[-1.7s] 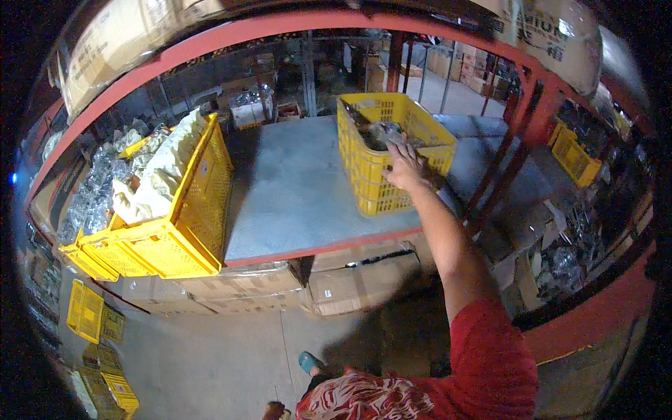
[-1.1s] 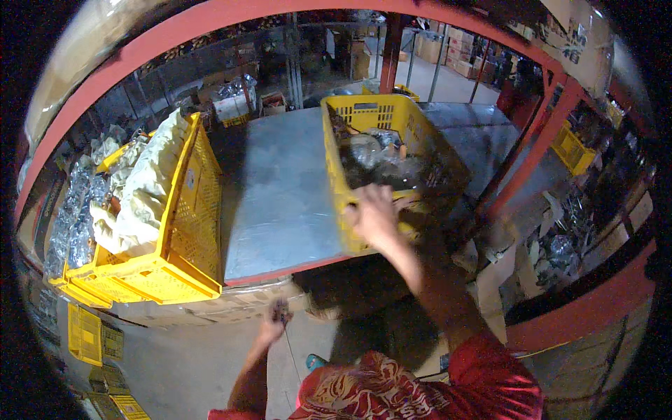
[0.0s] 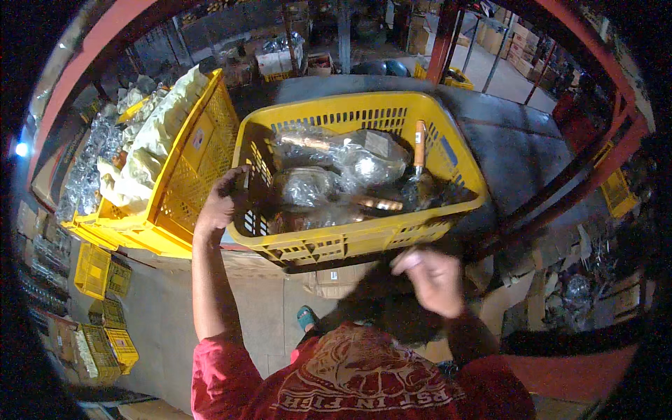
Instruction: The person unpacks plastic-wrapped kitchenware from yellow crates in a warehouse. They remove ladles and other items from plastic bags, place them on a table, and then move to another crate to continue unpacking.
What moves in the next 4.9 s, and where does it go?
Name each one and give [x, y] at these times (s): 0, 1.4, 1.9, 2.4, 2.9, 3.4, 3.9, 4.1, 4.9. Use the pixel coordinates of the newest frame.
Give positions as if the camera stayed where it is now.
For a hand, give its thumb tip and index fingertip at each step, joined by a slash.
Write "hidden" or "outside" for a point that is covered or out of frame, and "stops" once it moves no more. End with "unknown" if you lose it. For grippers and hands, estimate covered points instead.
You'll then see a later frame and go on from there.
plastic-wrapped steel ladle with wooden handle: [420, 178] [423, 168] [428, 168] [421, 150] [404, 149] [376, 165] [368, 186] [374, 187] [275, 187]
left hand: [249, 191]/[252, 171] [426, 127]/[426, 121] [451, 121]/[446, 114] [453, 71]/[436, 63] [410, 74]/[388, 78] [323, 135]/[315, 141] [369, 187]/[359, 169] [345, 197]/[354, 173] [311, 208]/[294, 180]
right hand: [400, 266]/[394, 255] [463, 196]/[471, 189] [469, 181]/[476, 173] [478, 172]/[480, 168] [475, 169]/[487, 157] [399, 140]/[401, 141] [358, 153]/[362, 154] [362, 158]/[365, 160] [418, 230]/[403, 219]

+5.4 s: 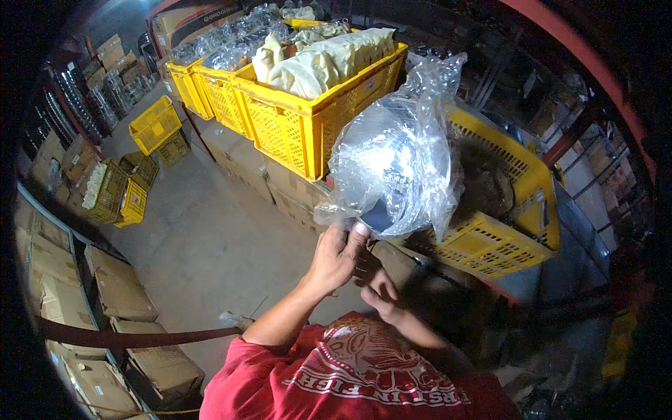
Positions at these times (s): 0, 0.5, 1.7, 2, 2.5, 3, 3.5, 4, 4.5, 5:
small yellow slotted plastic crate: [491, 199] [491, 199] [491, 199] [491, 199] [491, 199] [480, 199] [516, 183] stops
plastic-wrapped steel ladle with wooden handle: [391, 173] [393, 175] [420, 139] [381, 139] [296, 136] [318, 183] [357, 179] [450, 112] [411, 105] [404, 127]
left hand: [366, 229]/[362, 221] [317, 231]/[322, 219] [307, 185]/[308, 153] [380, 221]/[390, 211] [318, 215]/[329, 207] [323, 241]/[320, 244] [367, 232]/[364, 232] [487, 182]/[473, 165] [472, 166]/[463, 176] [424, 175]/[420, 175]
right hand: [365, 288]/[365, 263] [340, 261]/[329, 252] [371, 229]/[364, 234] [354, 237]/[349, 237] [329, 261]/[311, 273] [443, 209]/[468, 197] [514, 203]/[532, 195] [436, 240]/[449, 226] [460, 218]/[449, 220] [407, 220]/[407, 216]

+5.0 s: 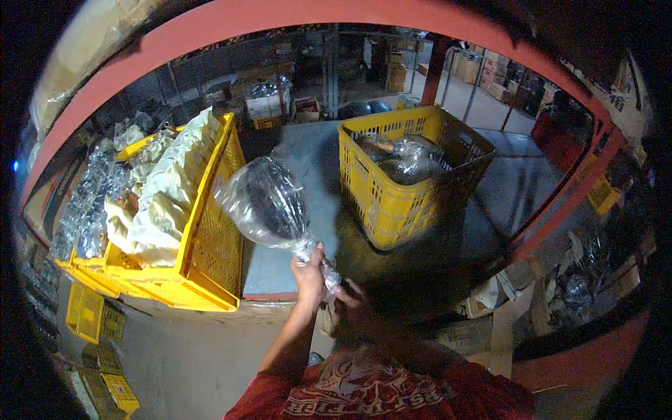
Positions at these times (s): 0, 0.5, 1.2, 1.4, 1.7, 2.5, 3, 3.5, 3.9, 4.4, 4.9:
plastic-wrapped steel ladle with wooden handle: [273, 212] [277, 215] [282, 202] [283, 211] [274, 212] [266, 210] stops
plastic-wrapped steel ladle with wooden handle: hidden hidden hidden hidden hidden hidden [369, 149] [418, 127] [471, 161] [415, 281] [443, 317]
left hand: [321, 247]/[318, 248] [312, 246]/[307, 240] [315, 243]/[312, 248] [302, 253]/[300, 255] [279, 245]/[278, 249] [239, 234]/[255, 235] [255, 343]/[256, 346] [275, 360]/[269, 360] [282, 272]/[295, 268] [379, 289]/[401, 296] [403, 359]/[405, 338]
right hand: [337, 289]/[334, 284] [319, 290]/[316, 283] [321, 281]/[317, 274] [319, 289]/[314, 284] [344, 299]/[335, 295] [407, 223]/[401, 231] [374, 149]/[375, 141] [414, 112]/[411, 110] [483, 175]/[473, 161] [395, 335]/[395, 314] [387, 365]/[396, 344]

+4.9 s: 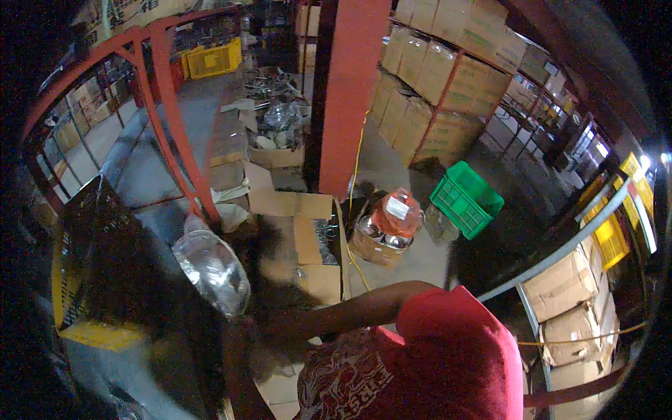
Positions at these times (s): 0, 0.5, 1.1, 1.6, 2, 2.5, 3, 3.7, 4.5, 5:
plastic-wrapped steel ladle with wooden handle: [213, 275] [231, 293] [234, 323] [230, 344] [229, 316] [237, 288] [144, 350] [118, 357] [115, 403] [115, 404]
left hand: [254, 320]/[238, 311] [244, 333]/[236, 318] [221, 379]/[204, 367] [241, 395]/[232, 388] [233, 392]/[213, 378] [269, 368]/[260, 365] [207, 381]/[207, 385] [146, 353]/[154, 355] [139, 400]/[143, 402] [140, 407]/[153, 409]
right hand: [245, 345]/[227, 331] [298, 286]/[270, 278] [226, 248]/[237, 251] [247, 277]/[217, 268] [229, 258]/[206, 243] [218, 248]/[186, 237] [153, 280]/[165, 288] [200, 328]/[200, 325] [206, 332]/[204, 329] [211, 337]/[206, 334]

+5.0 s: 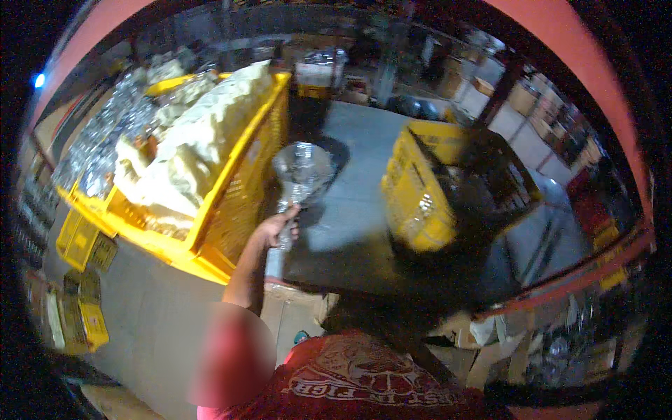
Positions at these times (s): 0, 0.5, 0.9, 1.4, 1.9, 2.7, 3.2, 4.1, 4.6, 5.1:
pair of plastic-wrapped steel ladles: hidden [467, 196] [467, 196] [465, 197] [454, 187] [451, 186] [467, 160] [470, 144] [355, 227] [334, 224]
left hand: [298, 208]/[295, 222] [285, 226]/[282, 224] [256, 269]/[240, 267] [282, 349]/[272, 350] [298, 350]/[286, 347] [291, 381]/[289, 383] [281, 364]/[276, 363] [395, 234]/[383, 215] [331, 246]/[336, 240] [328, 233]/[332, 233]
right hand: [378, 325]/[378, 315] [453, 259]/[444, 242] [452, 177]/[449, 164] [451, 195]/[444, 175] [454, 176]/[446, 182] [460, 196]/[456, 190] [478, 173]/[474, 170] [481, 174]/[476, 161] [384, 250]/[380, 255] [356, 234]/[348, 248]

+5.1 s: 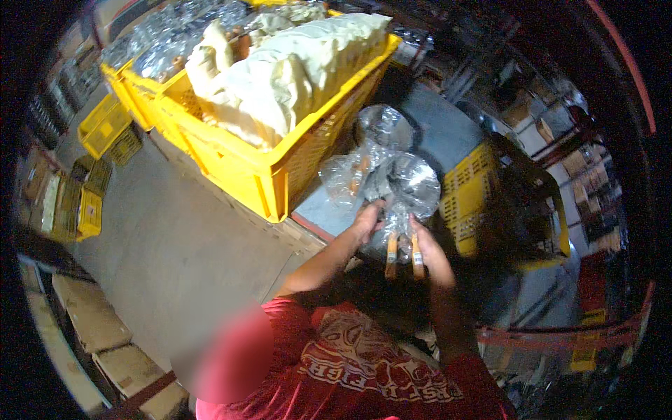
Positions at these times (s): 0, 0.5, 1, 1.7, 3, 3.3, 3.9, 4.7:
pair of plastic-wrapped steel ladles: [403, 197] [410, 185] hidden hidden hidden hidden hidden hidden
left hand: [383, 203]/[384, 204] [312, 289]/[313, 278] [202, 282]/[201, 279] [142, 302]/[145, 305] [82, 195]/[84, 201] [82, 174]/[84, 179] [92, 172]/[92, 175] [95, 182]/[94, 187]
right hand: [411, 215]/[397, 225] [425, 206]/[426, 205] [296, 252]/[303, 256] [187, 191]/[191, 196] [125, 128]/[130, 131] [126, 120]/[132, 123] [121, 129]/[125, 132] [123, 134]/[125, 137]

